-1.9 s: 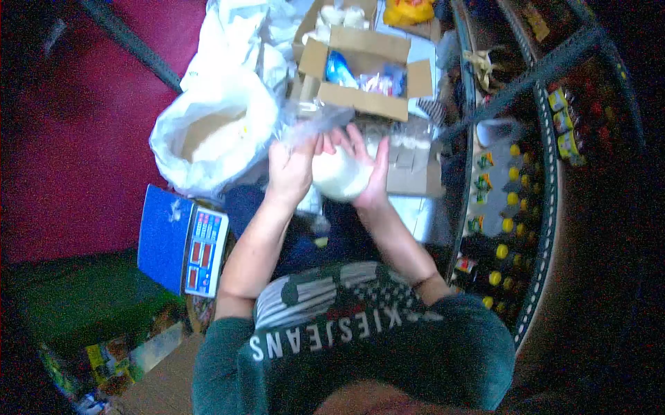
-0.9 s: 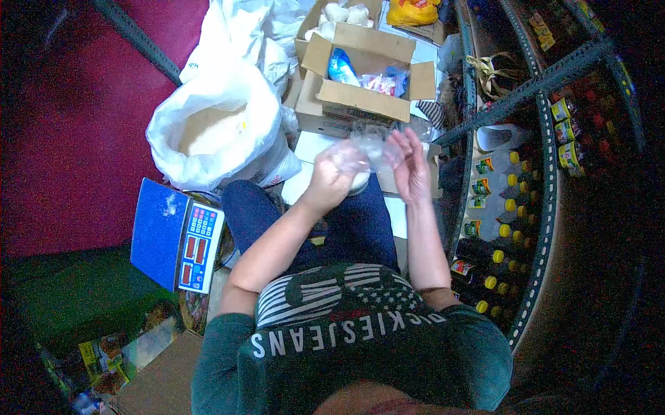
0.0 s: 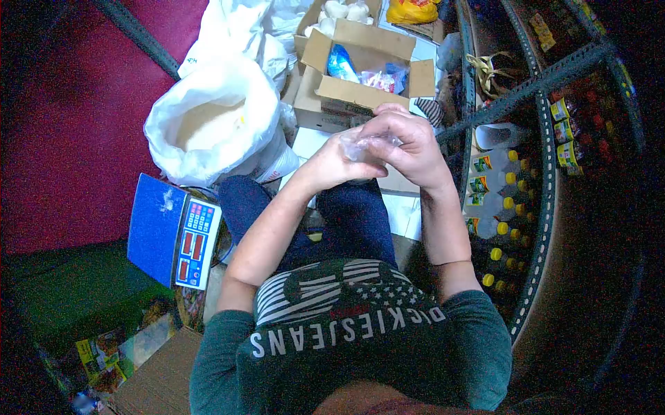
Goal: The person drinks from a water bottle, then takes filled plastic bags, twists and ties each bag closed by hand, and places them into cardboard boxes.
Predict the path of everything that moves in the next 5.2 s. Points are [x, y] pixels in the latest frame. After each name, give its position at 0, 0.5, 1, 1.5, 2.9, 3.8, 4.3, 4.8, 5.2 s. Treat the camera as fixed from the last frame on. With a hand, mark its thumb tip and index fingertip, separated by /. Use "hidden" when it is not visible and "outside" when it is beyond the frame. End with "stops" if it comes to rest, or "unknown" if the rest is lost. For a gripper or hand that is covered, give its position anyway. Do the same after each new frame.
clear plastic bag of white granules: [359, 162] [358, 166] [356, 162] [360, 163] [347, 142] [334, 198] [344, 187] [377, 111] [374, 196]
left hand: [380, 173]/[380, 151] [375, 152]/[379, 144] [365, 144]/[367, 141] [372, 145]/[375, 145] [285, 98]/[302, 104] [353, 195]/[356, 188] [352, 181]/[351, 175] [388, 112]/[388, 100] [380, 140]/[379, 129]
right hand: [368, 145]/[366, 135] [384, 125]/[380, 121] [390, 129]/[386, 124] [394, 113]/[392, 115] [369, 188]/[401, 135] [390, 176]/[361, 215] [382, 181]/[381, 172] [398, 167]/[398, 159] [378, 133]/[375, 117]

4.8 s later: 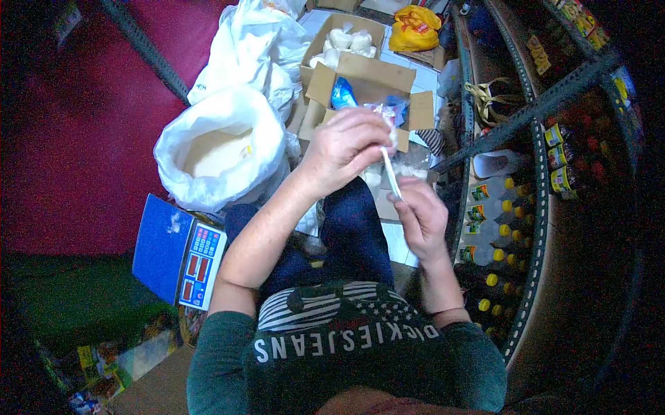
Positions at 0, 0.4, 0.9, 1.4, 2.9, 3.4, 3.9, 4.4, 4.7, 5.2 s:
clear plastic bag of white granules: [374, 156] [369, 236] [361, 198] [362, 187] [375, 180] [367, 181] [367, 182] [364, 181] [368, 177] [343, 151]
left hand: [384, 157]/[384, 145] [375, 187]/[374, 177] [364, 187]/[364, 181] [361, 172]/[367, 170] [380, 183]/[379, 180] [368, 171]/[369, 179] [370, 179]/[371, 181] [368, 174]/[369, 169] [371, 182]/[374, 177] [351, 178]/[354, 167]
right hand: [393, 207]/[393, 200] [374, 177]/[372, 164] [374, 186]/[374, 187] [366, 185]/[370, 177] [387, 184]/[386, 179] [375, 182]/[381, 179] [372, 189]/[385, 192] [371, 176]/[374, 189] [376, 167]/[375, 180] [353, 152]/[355, 160]

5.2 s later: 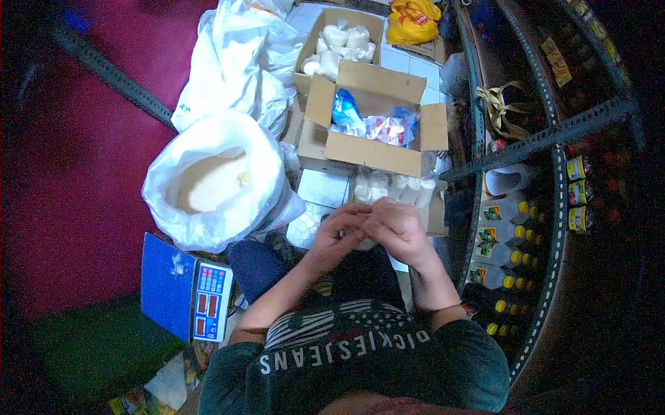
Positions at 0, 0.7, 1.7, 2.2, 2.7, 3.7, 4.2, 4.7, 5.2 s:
clear plastic bag of white granules: [363, 238] [258, 119] [324, 41] hidden hidden hidden hidden hidden hidden
clear plastic bag of white granules: hidden hidden hidden [397, 211] [380, 204] [360, 316] [355, 339] [322, 354] [337, 288]
left hand: [365, 236]/[368, 222] [249, 145]/[258, 119] [270, 152]/[277, 145] [272, 273]/[270, 265] [277, 276]/[275, 268] [363, 311]/[351, 267] [361, 320]/[358, 299] [271, 352]/[294, 342] [272, 289]/[295, 295]
right hand: [369, 220]/[372, 226] [287, 163]/[295, 131] [330, 136]/[321, 124] [398, 216]/[404, 208] [381, 186]/[384, 187] [380, 319]/[374, 309] [357, 336]/[354, 328] [397, 219]/[363, 207] [386, 236]/[339, 223]

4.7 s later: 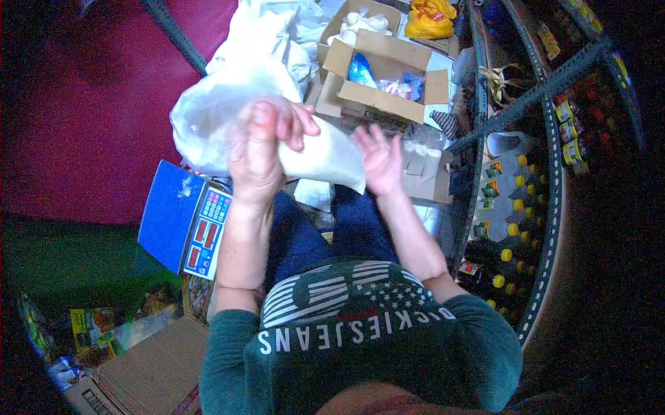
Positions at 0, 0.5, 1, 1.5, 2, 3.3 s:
clear plastic bag of white granules: [324, 156] [343, 165] [338, 167] [360, 175] [364, 180] [366, 173]
left hand: [280, 105]/[299, 133] [289, 104]/[305, 127] [272, 101]/[298, 132] [346, 131]/[355, 148] [389, 168]/[387, 134] [390, 155]/[390, 139]
right hand: [401, 136]/[371, 125] [389, 138]/[348, 127] [402, 132]/[356, 117] [397, 135]/[377, 115] [385, 145]/[383, 135] [369, 137]/[366, 126]

